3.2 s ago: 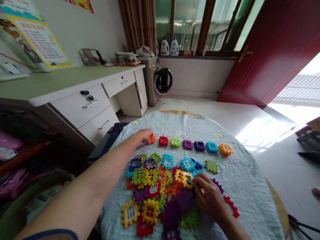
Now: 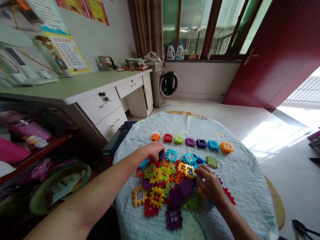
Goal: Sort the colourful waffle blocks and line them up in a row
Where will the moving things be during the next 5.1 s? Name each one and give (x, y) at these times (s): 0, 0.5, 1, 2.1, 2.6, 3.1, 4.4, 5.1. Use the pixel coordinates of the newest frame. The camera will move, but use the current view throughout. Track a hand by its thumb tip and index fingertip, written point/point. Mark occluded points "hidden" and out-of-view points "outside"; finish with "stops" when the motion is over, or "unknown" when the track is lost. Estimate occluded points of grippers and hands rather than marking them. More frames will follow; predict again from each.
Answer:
dark purple window block: (162, 155) (163, 155) (171, 157) (170, 155) (169, 157) (179, 148) (200, 142) (201, 142)
left hand: (156, 160)/(162, 154) (159, 160)/(163, 154) (168, 163)/(171, 155) (140, 148)/(141, 147) stops
right hand: (197, 174)/(194, 176) (198, 174)/(194, 176) (197, 174)/(194, 177) (170, 161)/(171, 152) (168, 164)/(170, 154) (180, 154)/(180, 145) (200, 147)/(197, 134) (190, 145)/(189, 140)

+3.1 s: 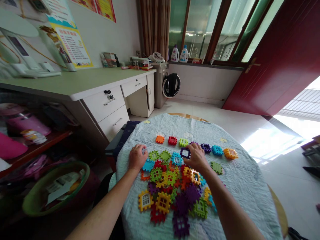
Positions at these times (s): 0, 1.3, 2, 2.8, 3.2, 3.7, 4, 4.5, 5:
dark purple window block: (186, 153) (205, 147) stops
right hand: (185, 159)/(186, 149) (204, 152)/(202, 139) (195, 150)/(194, 144) (202, 145)/(203, 138) (231, 178)/(230, 175) (232, 185)/(228, 184) (230, 185)/(228, 184) (233, 185)/(230, 182) (191, 202)/(194, 190)

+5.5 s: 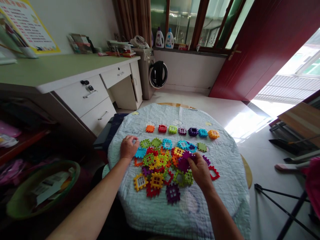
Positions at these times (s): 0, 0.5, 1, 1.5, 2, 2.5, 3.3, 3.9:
solid purple waffle block: (186, 160) (190, 155) (198, 157) (202, 156) (202, 156) (202, 156) (202, 156) (205, 154)
solid purple waffle block: (183, 164) (189, 161) (185, 162) (190, 163) (195, 165) (195, 164) (196, 165) (205, 155)
right hand: (188, 158)/(190, 160) (192, 158)/(193, 153) (200, 155)/(198, 150) (191, 166)/(187, 159) (202, 161)/(200, 158) (198, 154)/(200, 153) (197, 164)/(199, 161) (202, 156)/(207, 149)

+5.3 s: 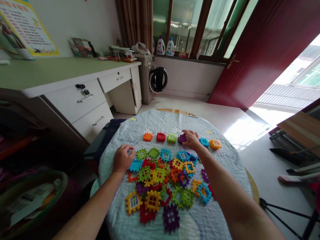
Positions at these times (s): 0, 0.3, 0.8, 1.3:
right hand: (184, 143)/(181, 132) (184, 143)/(181, 132) (184, 143)/(180, 131) (192, 160)/(190, 151)

